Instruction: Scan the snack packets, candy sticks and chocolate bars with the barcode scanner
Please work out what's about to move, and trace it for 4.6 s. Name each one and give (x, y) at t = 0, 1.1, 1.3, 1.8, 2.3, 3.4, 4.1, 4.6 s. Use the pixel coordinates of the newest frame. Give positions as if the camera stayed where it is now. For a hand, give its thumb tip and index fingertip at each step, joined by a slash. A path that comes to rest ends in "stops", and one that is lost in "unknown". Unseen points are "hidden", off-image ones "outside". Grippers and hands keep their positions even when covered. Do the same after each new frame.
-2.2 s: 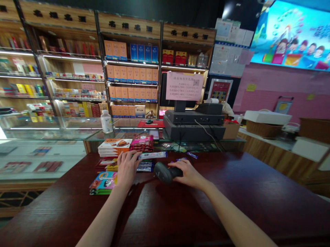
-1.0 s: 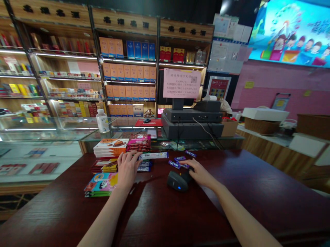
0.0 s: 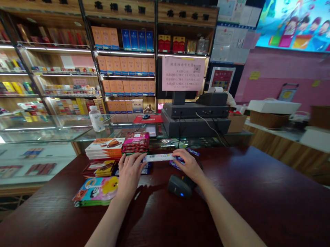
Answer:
long blue-and-white candy stick: (158, 158) (154, 162) (150, 162) (131, 169) (125, 173) (126, 173) (132, 169) (132, 169)
left hand: (145, 162)/(146, 153) (141, 163)/(143, 155) (137, 162)/(139, 154) (122, 167)/(125, 161) (117, 171)/(120, 167) (121, 169)/(124, 165) (137, 165)/(141, 162) (148, 166)/(153, 162)
right hand: (175, 159)/(172, 156) (171, 160)/(170, 155) (169, 163)/(165, 155) (155, 166)/(151, 161) (150, 170)/(146, 165) (149, 170)/(147, 165) (161, 162)/(156, 162) (178, 161)/(174, 160)

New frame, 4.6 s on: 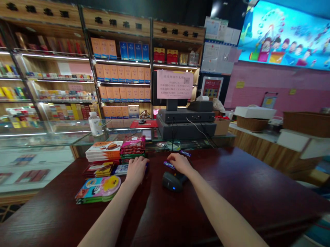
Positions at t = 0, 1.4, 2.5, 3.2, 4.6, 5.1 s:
small purple candy pack: (170, 165) (162, 161) (160, 166) (160, 161) (154, 161) (149, 161)
left hand: (145, 165)/(149, 162) (155, 164)/(156, 157) (157, 163)/(152, 148) (153, 160)/(152, 152) (148, 163)/(150, 158) (143, 163)/(144, 157)
right hand: (171, 160)/(167, 160) (167, 165)/(165, 160) (163, 161)/(161, 157) (165, 160)/(163, 157) (167, 161)/(164, 156) (174, 159)/(171, 157)

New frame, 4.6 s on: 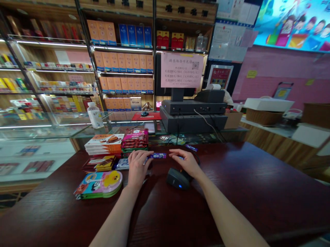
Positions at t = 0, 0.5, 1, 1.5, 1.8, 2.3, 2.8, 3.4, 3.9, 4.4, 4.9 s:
black barcode scanner: (179, 178) (179, 178) (179, 178) (179, 178) (179, 178) (179, 178) (179, 178) (182, 176) (179, 177) (172, 167) (170, 171)
small purple candy pack: (158, 156) (152, 156) (152, 154) (153, 154) (162, 157) (166, 158) (166, 159) (153, 152) (149, 151) (149, 151) (152, 152)
left hand: (152, 158)/(154, 153) (146, 158)/(147, 152) (145, 157)/(146, 152) (146, 157)/(147, 152) (153, 160)/(155, 155) (159, 161)/(159, 155) (158, 161)/(160, 157) (145, 155)/(146, 152) (141, 154)/(142, 151) (142, 154)/(143, 152) (145, 155)/(147, 153)
right hand: (173, 156)/(169, 151) (180, 155)/(177, 152) (186, 163)/(182, 162) (185, 164)/(181, 163) (179, 159)/(175, 155) (175, 159)/(172, 157) (174, 161)/(171, 157) (196, 166)/(186, 164) (190, 180)/(177, 169) (182, 172)/(173, 160) (180, 174)/(172, 163)

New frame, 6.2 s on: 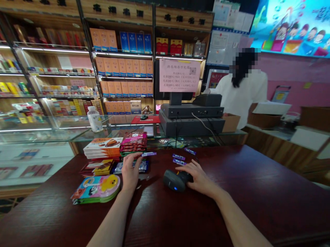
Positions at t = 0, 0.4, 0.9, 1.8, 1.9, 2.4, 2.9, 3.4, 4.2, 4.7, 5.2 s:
small purple candy pack: (149, 154) (149, 153) (149, 152) (151, 155) (151, 156) (152, 158) (147, 154) (134, 159) (132, 175) (133, 175) (135, 174)
left hand: (141, 157)/(142, 154) (141, 157)/(141, 154) (141, 156)/(140, 154) (143, 156)/(143, 156) (144, 157)/(144, 157) (145, 159)/(145, 159) (139, 154)/(140, 152) (125, 160)/(128, 156) (118, 171)/(127, 169) (122, 171)/(130, 169) (132, 167)/(139, 165)
right hand: (191, 183)/(176, 170) (191, 185)/(176, 173) (194, 184)/(178, 177) (186, 164)/(180, 162) (183, 162)/(178, 160) (159, 159)/(156, 154) (153, 157)/(150, 153) (142, 162)/(141, 159) (140, 175)/(142, 173) (142, 172)/(142, 170) (151, 165)/(148, 167)

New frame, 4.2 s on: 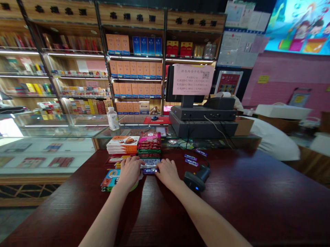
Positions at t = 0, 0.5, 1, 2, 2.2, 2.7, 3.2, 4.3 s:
small purple candy pack: (201, 152) (201, 152) (201, 152) (201, 152) (201, 152) (201, 151) (202, 153) (184, 154)
left hand: (138, 166)/(145, 165) (141, 166)/(147, 165) (149, 163)/(155, 162) (174, 159)/(177, 157) (177, 159)/(179, 158) (186, 161)/(190, 156) (190, 162)/(192, 158) (177, 156)/(178, 152)
right hand: (156, 171)/(157, 170) (158, 169)/(158, 167) (167, 163)/(164, 164) (204, 158)/(201, 157) (206, 157)/(202, 157) (205, 155)/(203, 154) (204, 157)/(203, 158) (190, 156)/(187, 158)

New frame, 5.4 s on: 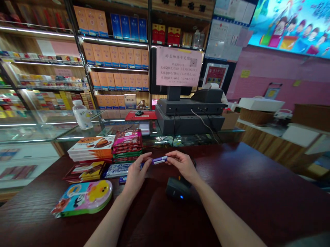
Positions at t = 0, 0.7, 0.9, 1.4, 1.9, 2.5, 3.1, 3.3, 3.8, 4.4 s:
black barcode scanner: (179, 188) (179, 188) (179, 188) (179, 188) (179, 187) (178, 184) (178, 167) (176, 166) (172, 168) (172, 168)
small purple candy pack: (160, 160) (160, 160) (160, 160) (153, 157) (147, 154) (143, 152) (145, 153) stops
left hand: (150, 160)/(152, 154) (153, 164)/(155, 161) (152, 164)/(156, 161) (145, 160)/(148, 158) (139, 157)/(141, 155) stops
right hand: (167, 159)/(166, 156) (168, 160)/(166, 157) (167, 160)/(166, 157) (174, 160)/(170, 156) (193, 181)/(178, 174) (186, 187)/(174, 174) (184, 174)/(180, 162) (183, 173)/(178, 163) (179, 175)/(175, 163) (179, 175)/(175, 164)

